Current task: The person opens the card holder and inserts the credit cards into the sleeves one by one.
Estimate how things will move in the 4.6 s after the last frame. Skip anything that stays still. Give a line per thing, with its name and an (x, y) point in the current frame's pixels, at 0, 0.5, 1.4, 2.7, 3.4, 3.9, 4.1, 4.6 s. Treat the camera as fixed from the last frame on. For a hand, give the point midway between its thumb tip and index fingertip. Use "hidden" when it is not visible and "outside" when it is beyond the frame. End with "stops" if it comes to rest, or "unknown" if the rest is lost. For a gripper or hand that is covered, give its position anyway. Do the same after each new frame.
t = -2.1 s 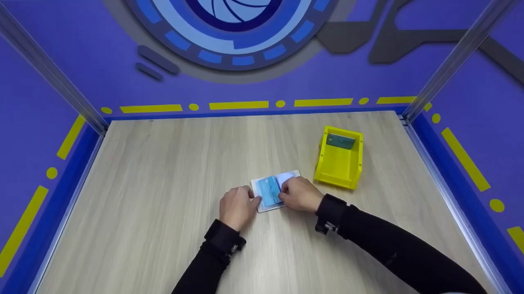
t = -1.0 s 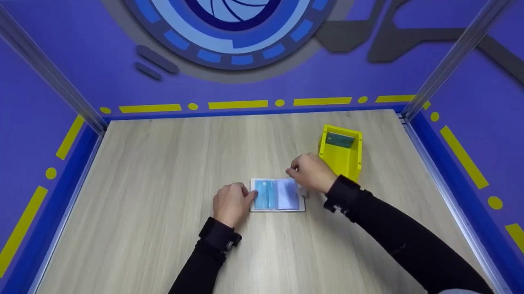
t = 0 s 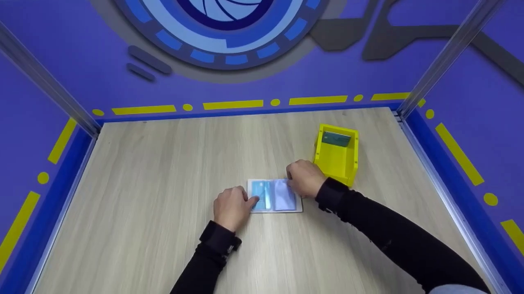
right hand: (291, 185) (287, 181) (275, 182) (276, 180) (343, 141) (351, 140) (350, 137) (353, 134)

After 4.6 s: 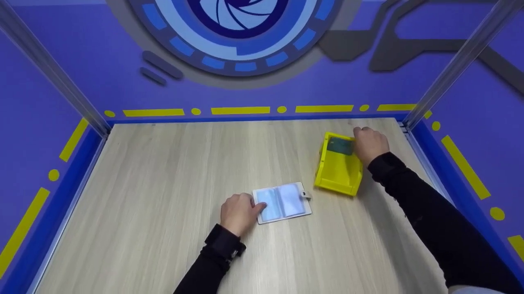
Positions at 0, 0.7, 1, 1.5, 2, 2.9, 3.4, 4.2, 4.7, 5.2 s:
light blue credit card: hidden (339, 132) (309, 154) (287, 199) (284, 199) (273, 202) stops
right hand: (358, 143) (353, 147) (324, 166) (303, 205) (300, 206) (288, 212) (284, 213) (298, 191) (309, 202) (315, 195)

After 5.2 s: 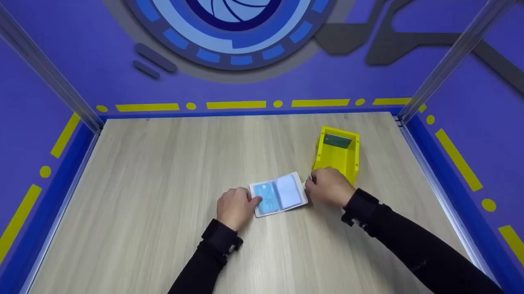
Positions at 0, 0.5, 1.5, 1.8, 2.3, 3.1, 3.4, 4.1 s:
white card holder with clear sleeves: (278, 194) (287, 194) (273, 193) (274, 192) (275, 193) (284, 160) (272, 185) (274, 198)
left hand: (259, 205) (262, 205) (250, 191) (260, 192) (263, 200) (255, 189) (252, 189) (257, 198)
right hand: (312, 189) (312, 182) (275, 199) (286, 197) (285, 191) (286, 170) (275, 190) (292, 194)

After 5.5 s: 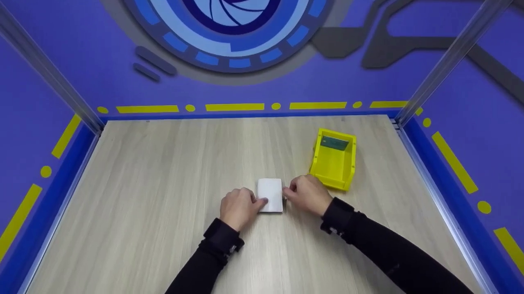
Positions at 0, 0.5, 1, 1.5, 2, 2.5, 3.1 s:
right hand: (289, 197) (281, 198) (278, 195) (279, 197) (278, 199) stops

